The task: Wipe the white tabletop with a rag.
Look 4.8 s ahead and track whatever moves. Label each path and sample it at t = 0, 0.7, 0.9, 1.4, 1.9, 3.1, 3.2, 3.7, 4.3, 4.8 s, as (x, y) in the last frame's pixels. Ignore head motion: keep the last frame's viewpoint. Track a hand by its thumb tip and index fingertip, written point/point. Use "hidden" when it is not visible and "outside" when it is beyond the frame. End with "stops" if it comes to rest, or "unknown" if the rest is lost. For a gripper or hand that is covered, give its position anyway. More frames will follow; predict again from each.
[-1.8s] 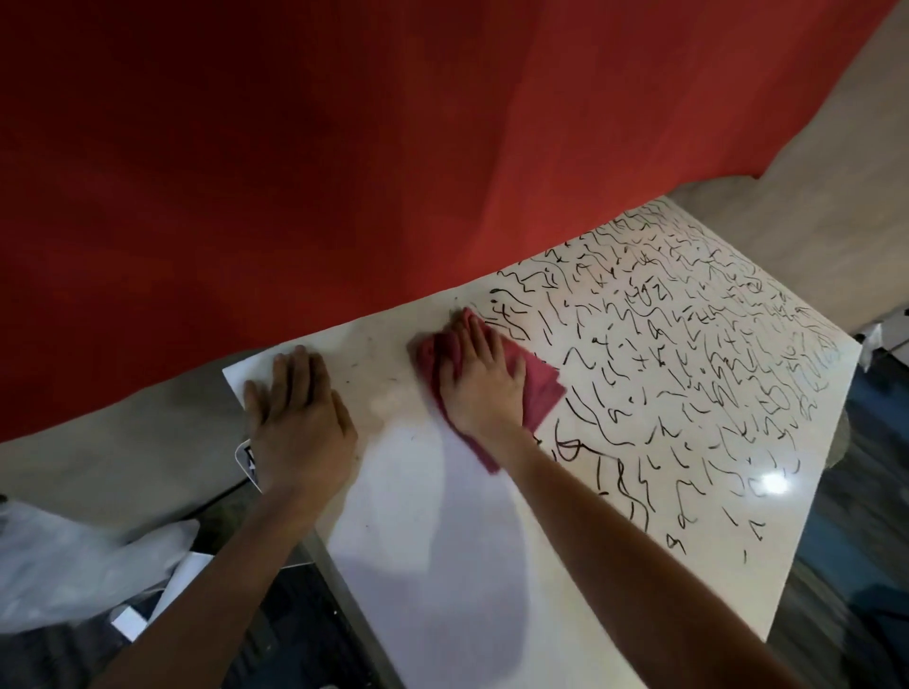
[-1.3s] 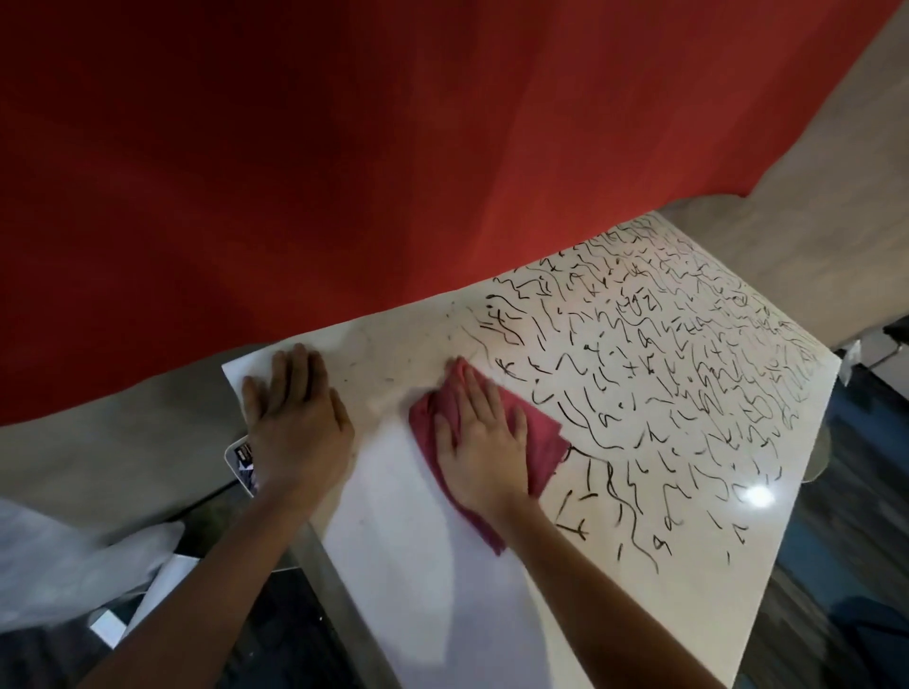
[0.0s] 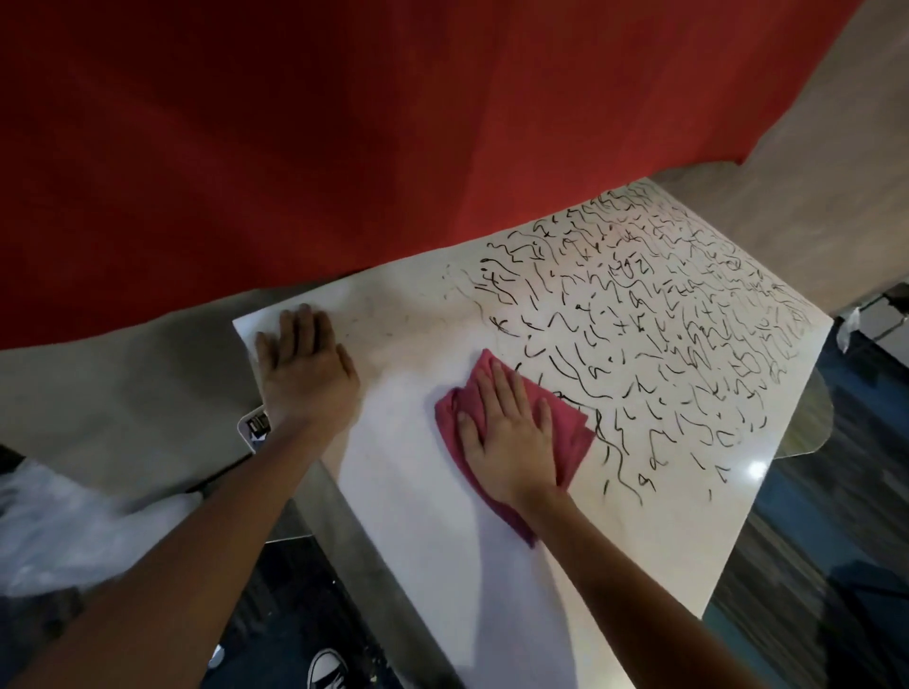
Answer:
pinkish-red rag: (513, 440) (526, 376) (530, 427) (481, 415) (645, 492) (539, 418) (535, 364) (529, 508) (521, 440) (510, 344)
left hand: (332, 343)/(312, 303) (337, 351)/(323, 309) (339, 352)/(325, 312) (342, 349)/(327, 310) (340, 353)/(331, 319) (434, 361)/(414, 324) (431, 358)/(415, 322) (436, 365)/(417, 326) (435, 364)/(413, 335) (432, 363)/(416, 323)
right hand: (464, 412)/(479, 364) (484, 351)/(501, 312) (485, 405)/(499, 358) (428, 393)/(458, 351) (598, 447)/(625, 416) (499, 387)/(508, 351) (496, 339)/(510, 306) (478, 487)/(483, 438) (479, 416)/(489, 373) (473, 321)/(490, 289)

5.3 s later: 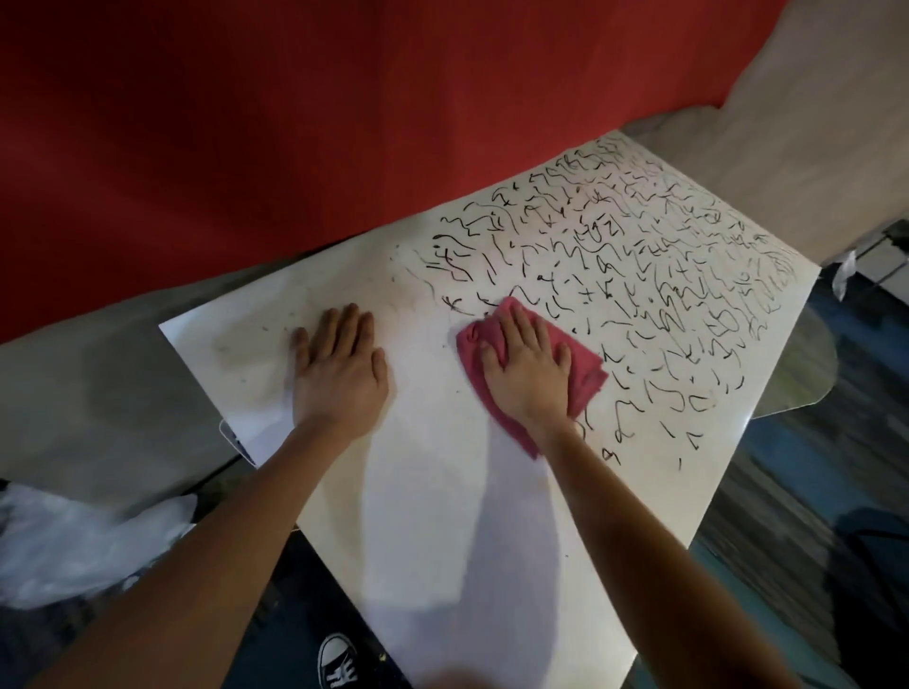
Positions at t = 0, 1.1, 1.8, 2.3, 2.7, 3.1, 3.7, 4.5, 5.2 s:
pinkish-red rag: (530, 372) (469, 300) (474, 289) (470, 366) (464, 305) (458, 296) (475, 378) (510, 427) (537, 500)
left hand: (377, 349)/(364, 307) (380, 349)/(363, 311) (375, 356)/(359, 343) (374, 348)/(356, 328) (375, 345)/(353, 324) (370, 346)/(351, 323) (377, 337)/(352, 326) (381, 344)/(361, 315) (557, 465)/(505, 450)
right hand: (486, 338)/(504, 304) (427, 282)/(436, 248) (428, 270)/(432, 236) (419, 343)/(420, 309) (422, 283)/(427, 253) (419, 269)/(424, 239) (426, 353)/(431, 319) (461, 399)/(469, 362) (619, 421)/(595, 390)

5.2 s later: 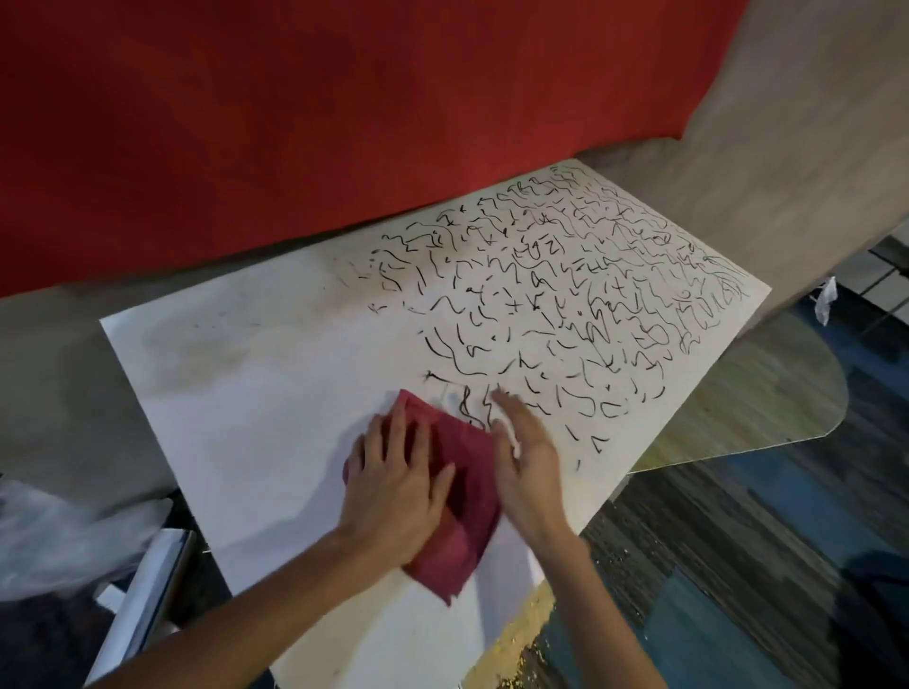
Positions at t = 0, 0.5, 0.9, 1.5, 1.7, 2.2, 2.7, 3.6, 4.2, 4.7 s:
pinkish-red rag: (429, 492) (413, 403) (439, 456) (447, 494) (392, 403) (451, 522) (480, 492) (453, 468) (472, 464) (472, 411)
left hand: (443, 457)/(409, 446) (448, 377)/(411, 341) (485, 439)/(450, 390) (491, 471)/(447, 454) (435, 377)/(399, 339) (499, 495)/(450, 461) (533, 466)/(476, 412) (495, 448)/(450, 420) (515, 440)/(467, 403) (506, 387)/(476, 348)
right hand: (493, 413)/(487, 388) (548, 410)/(552, 379) (549, 415)/(554, 381) (549, 414)/(553, 380) (548, 414)/(550, 379) (549, 417)/(550, 381) (551, 416)/(551, 381) (544, 410)/(548, 375) (558, 404)/(560, 371) (557, 397)/(553, 371)

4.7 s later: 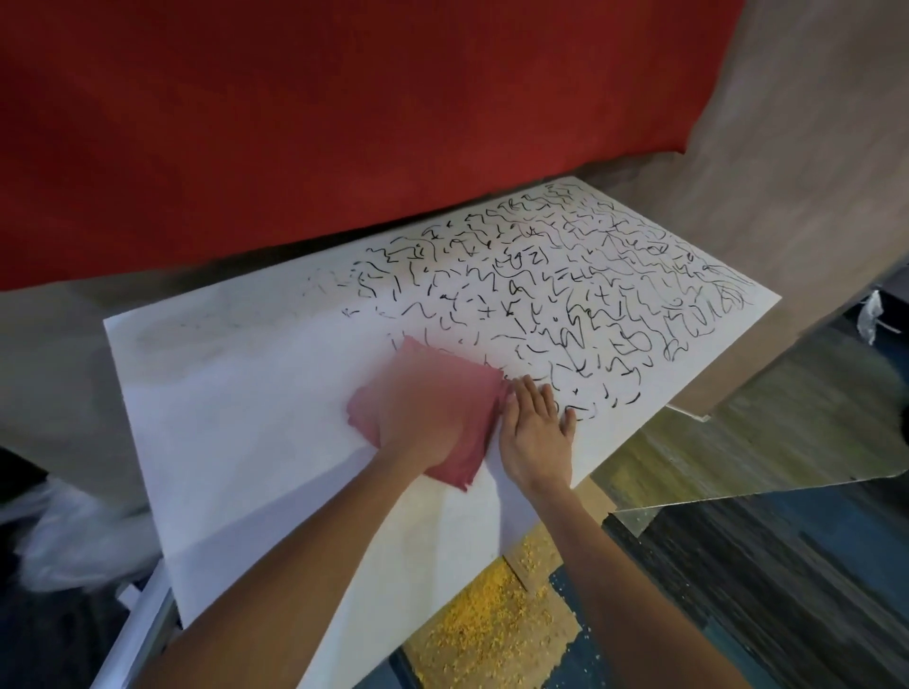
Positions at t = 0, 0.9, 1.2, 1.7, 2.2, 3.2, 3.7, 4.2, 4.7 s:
pinkish-red rag: (429, 411) (472, 446) (469, 445) (477, 481) (390, 521) (411, 384) (418, 415) (402, 432) (380, 349)
left hand: (462, 387)/(437, 349) (321, 379)/(304, 346) (320, 379)/(304, 345) (320, 380)/(305, 346) (324, 374)/(309, 346) (295, 377)/(291, 371) (296, 361)/(290, 323) (289, 356)/(289, 319) (276, 349)/(283, 315)
right hand: (512, 397)/(516, 373) (410, 418)/(449, 381) (411, 408)/(442, 371) (417, 454)/(436, 418) (314, 526)/(339, 475) (353, 367)/(364, 343) (359, 400)/(373, 373) (347, 419)/(360, 394) (333, 333)/(344, 306)

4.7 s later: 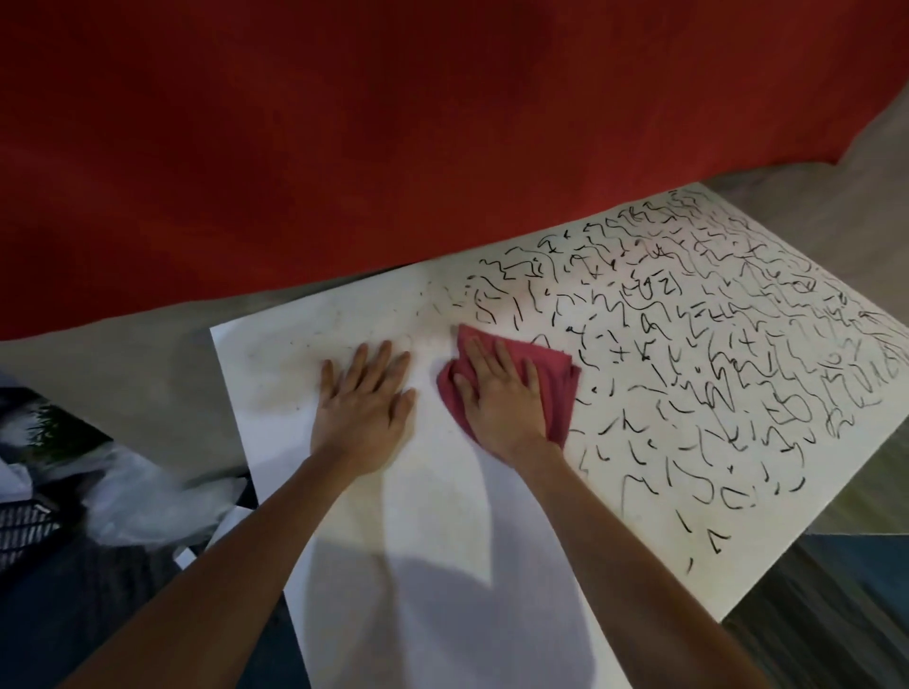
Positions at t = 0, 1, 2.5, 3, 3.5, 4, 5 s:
pinkish-red rag: (510, 392) (470, 386) (486, 320) (467, 371) (470, 417) (499, 341) (442, 355)
left hand: (409, 391)/(404, 341) (341, 342)/(320, 304) (335, 343)/(322, 305) (335, 346)/(321, 305) (340, 344)/(321, 304) (410, 328)/(397, 308) (336, 352)/(327, 344)
right hand: (461, 370)/(468, 334) (421, 361)/(426, 324) (443, 294)/(460, 269) (418, 336)/(445, 307) (412, 386)/(443, 360) (453, 305)/(474, 279) (391, 337)/(398, 306)

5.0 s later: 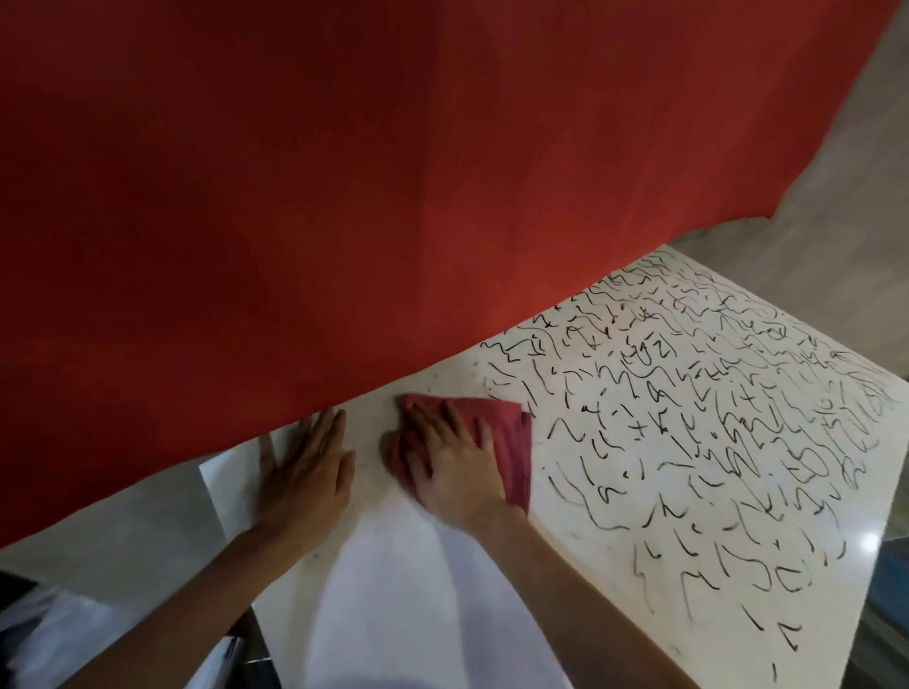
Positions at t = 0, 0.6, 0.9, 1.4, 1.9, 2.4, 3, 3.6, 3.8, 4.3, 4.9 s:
pinkish-red rag: (463, 459) (416, 485) (486, 417) (486, 422) (482, 466) (430, 521) (416, 427) (299, 507) (367, 587) (391, 604) (356, 466)
left hand: (347, 470)/(331, 457) (327, 476)/(301, 472) (320, 471)/(295, 416) (322, 475)/(303, 423) (325, 472)/(302, 422) (349, 474)/(354, 444) (469, 401)/(432, 359) (358, 460)/(303, 428) (428, 528)/(368, 481) (464, 557)/(398, 485) (411, 433)/(360, 398)
right hand: (408, 447)/(408, 407) (357, 491)/(361, 454) (435, 393)/(445, 360) (438, 389)/(457, 356) (425, 443)/(448, 397) (408, 470)/(404, 437) (504, 458)/(513, 414) (507, 452)/(517, 414) (507, 453)/(516, 414) (526, 465)/(522, 424) (548, 481)/(551, 439)

